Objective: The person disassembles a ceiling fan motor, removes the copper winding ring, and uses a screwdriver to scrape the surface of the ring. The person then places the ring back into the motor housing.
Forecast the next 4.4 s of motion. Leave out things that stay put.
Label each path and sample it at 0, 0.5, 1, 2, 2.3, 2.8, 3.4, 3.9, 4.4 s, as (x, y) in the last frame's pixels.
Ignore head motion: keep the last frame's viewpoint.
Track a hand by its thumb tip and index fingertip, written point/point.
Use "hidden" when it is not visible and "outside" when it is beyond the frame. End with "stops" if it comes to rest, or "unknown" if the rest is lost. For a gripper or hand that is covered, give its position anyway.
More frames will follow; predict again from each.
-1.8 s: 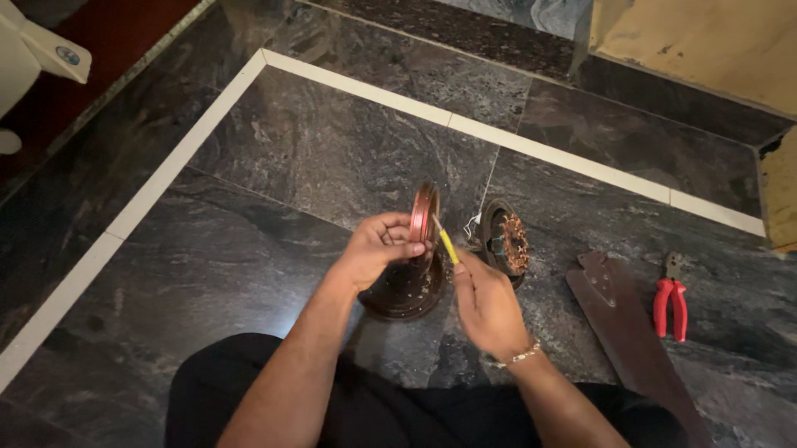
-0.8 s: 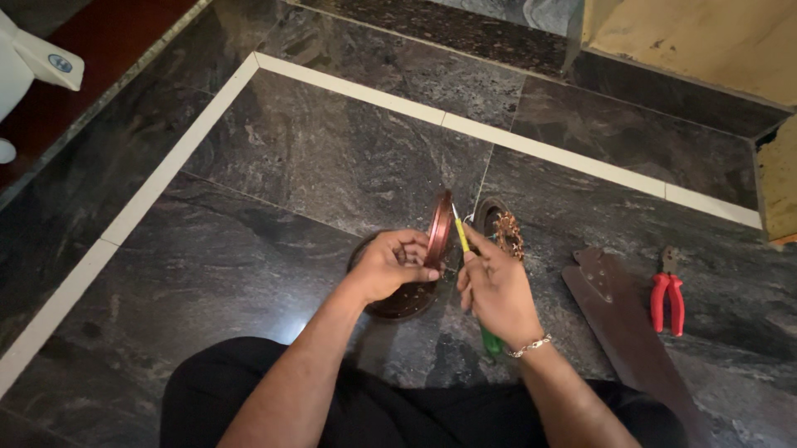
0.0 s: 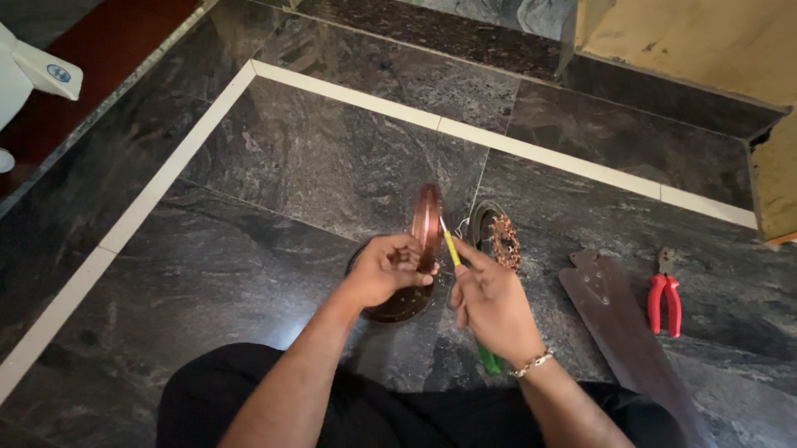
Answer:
copper-colored metal ring: (427, 230) (445, 240) (438, 247) (426, 230) (417, 225) (440, 239) (422, 228) (432, 234) (447, 244)
yellow screwdriver with green handle: (464, 286) (474, 273) (457, 281) (462, 279) (459, 291) (474, 271) (466, 292) (469, 278) (473, 277)
left hand: (429, 281)/(422, 261) (442, 297)/(441, 276) (434, 262)/(440, 253) (433, 263)/(440, 250) (423, 258)/(430, 239) (440, 282)/(450, 263) (430, 263)/(441, 242) (441, 283)/(447, 265) (449, 300)/(454, 272)
right hand: (459, 270)/(451, 239) (452, 255)/(447, 252) (430, 276)/(435, 270) (453, 271)/(459, 271) (450, 280)/(455, 277) (464, 263)/(469, 261) (453, 283)/(463, 280) (461, 273)/(468, 274) (446, 265)/(445, 263)

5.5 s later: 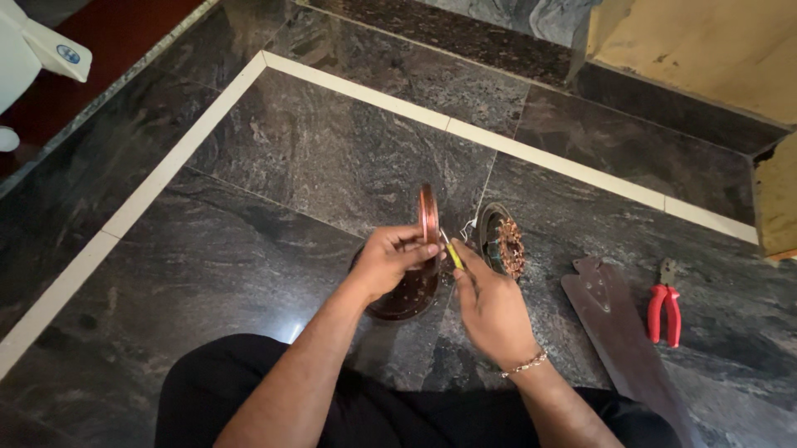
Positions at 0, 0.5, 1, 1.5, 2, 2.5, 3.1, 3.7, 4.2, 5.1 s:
copper-colored metal ring: (428, 225) (433, 225) (436, 223) (451, 236) (454, 241) (455, 256) (424, 232) (427, 225) (434, 226) (439, 230)
yellow screwdriver with green handle: (466, 280) (466, 284) (470, 289) (491, 275) (496, 276) (481, 280) (462, 285) (462, 286) (469, 286) (479, 288)
left hand: (434, 249)/(440, 237) (436, 256)/(442, 245) (438, 258)/(444, 247) (447, 283)/(454, 269) (450, 295)/(453, 279) (446, 279)/(451, 268) (426, 243)/(433, 238) (427, 242)/(435, 230) (433, 255)/(445, 243) (437, 268)/(448, 257)
right hand: (458, 273)/(458, 241) (459, 278)/(454, 244) (460, 276)/(455, 245) (478, 261)/(472, 233) (484, 261)/(481, 230) (450, 275)/(463, 246) (452, 272)/(450, 259) (454, 275)/(449, 247) (461, 270)/(457, 245) (470, 273)/(463, 248)

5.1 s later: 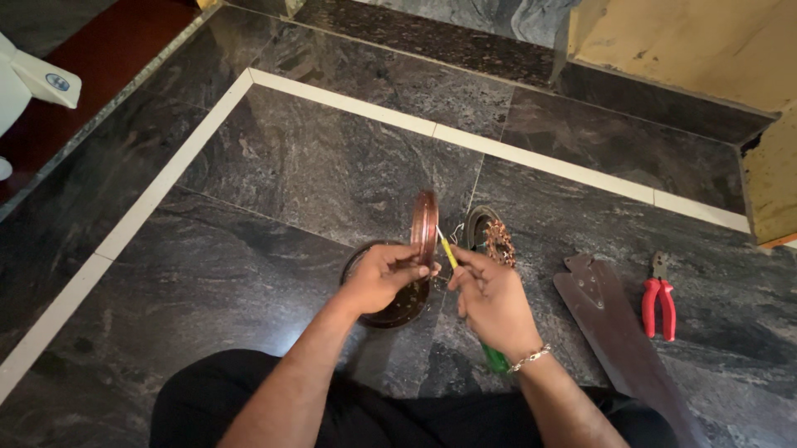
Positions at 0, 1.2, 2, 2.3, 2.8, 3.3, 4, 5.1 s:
copper-colored metal ring: (425, 234) (422, 252) (412, 231) (417, 232) (426, 235) (436, 248) (437, 267) (430, 247)
yellow screwdriver with green handle: (466, 289) (452, 284) (452, 294) (458, 291) (471, 291) (477, 275) (476, 280) (470, 283)
left hand: (425, 272)/(436, 260) (423, 266)/(430, 256) (410, 252)/(417, 236) (419, 265)/(428, 250) (426, 281)/(436, 264) (436, 300)/(439, 288) (429, 262)/(438, 267) (435, 296)/(444, 274)
right hand: (456, 274)/(448, 251) (425, 284)/(437, 250) (439, 283)/(433, 253) (445, 281)/(440, 252) (459, 273)/(451, 250) (470, 260)/(462, 235) (437, 279)/(452, 255) (461, 265)/(455, 268)

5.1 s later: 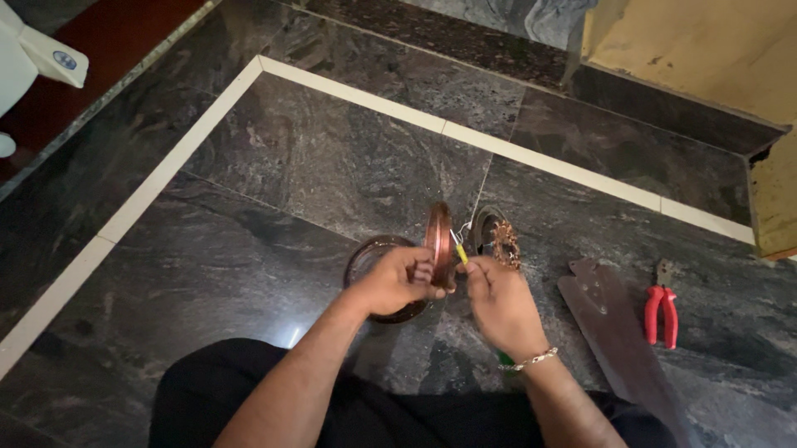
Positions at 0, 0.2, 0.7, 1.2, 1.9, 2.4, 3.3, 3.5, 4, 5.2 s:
copper-colored metal ring: (440, 246) (448, 254) (437, 247) (447, 291) (424, 245) (419, 241) (405, 234) (398, 234) (396, 239) (412, 245)
yellow screwdriver with green handle: (478, 284) (492, 282) (482, 277) (505, 277) (460, 290) (452, 296) (448, 300) stops
left hand: (442, 295)/(452, 274) (445, 309)/(444, 295) (453, 293)/(450, 279) (441, 258)/(439, 269) (410, 235)/(425, 240) (411, 232)/(420, 240) (390, 217)/(420, 218) (393, 220)/(406, 220) (399, 233)/(401, 217) (394, 212)/(409, 212)
right hand: (471, 266)/(464, 268) (484, 257)/(474, 266) (448, 271)/(466, 256) (471, 291)/(486, 260) (445, 276)/(444, 246) (436, 284)/(431, 256) (433, 290)/(428, 266) (427, 292)/(421, 268) (431, 296)/(423, 270) (418, 295)/(424, 282)

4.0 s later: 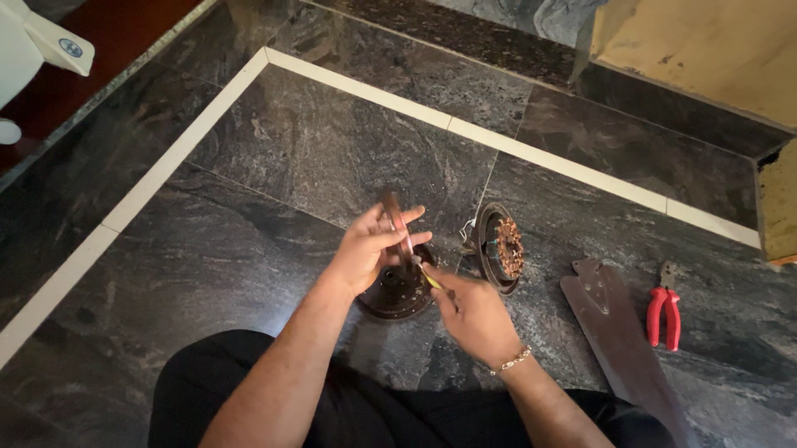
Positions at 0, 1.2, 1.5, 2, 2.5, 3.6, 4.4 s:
copper-colored metal ring: (400, 233) (416, 240) (436, 243) (427, 239) (436, 239) (393, 239) (418, 238)
yellow screwdriver with green handle: (455, 301) (452, 298) (463, 290) (482, 281) (484, 276) (457, 306) (452, 297)
left hand: (403, 227)/(405, 211) (399, 206)/(414, 206) (440, 238)/(449, 241) (427, 230)/(440, 225) (442, 249)/(454, 245) (379, 207)/(393, 212) (422, 228)/(430, 223)
right hand: (434, 291)/(427, 265) (421, 290)/(427, 277) (434, 275)/(434, 273) (470, 263)/(474, 258) (470, 259)/(468, 242) (432, 295)/(426, 286) (430, 281)/(427, 269)

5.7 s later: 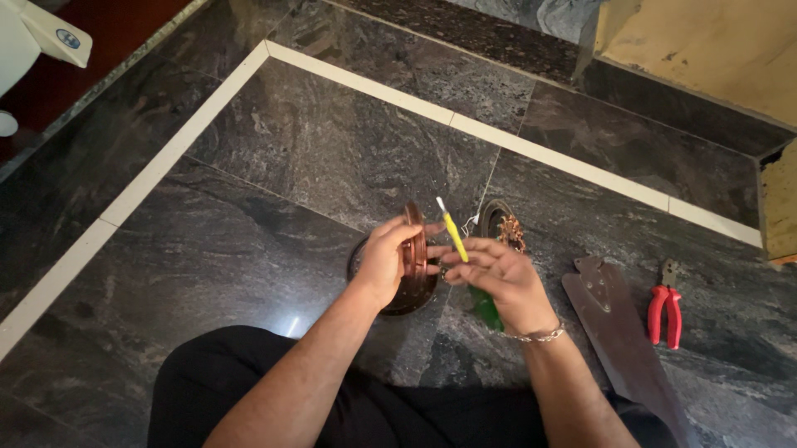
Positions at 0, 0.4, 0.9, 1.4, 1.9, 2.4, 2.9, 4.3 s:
copper-colored metal ring: (415, 246) (415, 246) (411, 238) (401, 234) (404, 219) (398, 226) (401, 206) (384, 223)
yellow screwdriver with green handle: (466, 260) (471, 255) (475, 275) (474, 294) (464, 287) (469, 294) (462, 286) (473, 298)
left hand: (411, 223)/(426, 220) (410, 220)/(425, 217) (402, 213)/(421, 213) (393, 211)/(408, 205) (412, 223)/(415, 196) (398, 210)/(405, 206) (408, 227)/(408, 185) (366, 193)/(380, 191)
right hand: (465, 269)/(458, 241) (471, 257)/(466, 247) (464, 272)/(454, 240) (458, 286)/(444, 258) (455, 284)/(444, 255) (457, 290)/(443, 261) (454, 285)/(443, 258) (463, 297)/(446, 272)

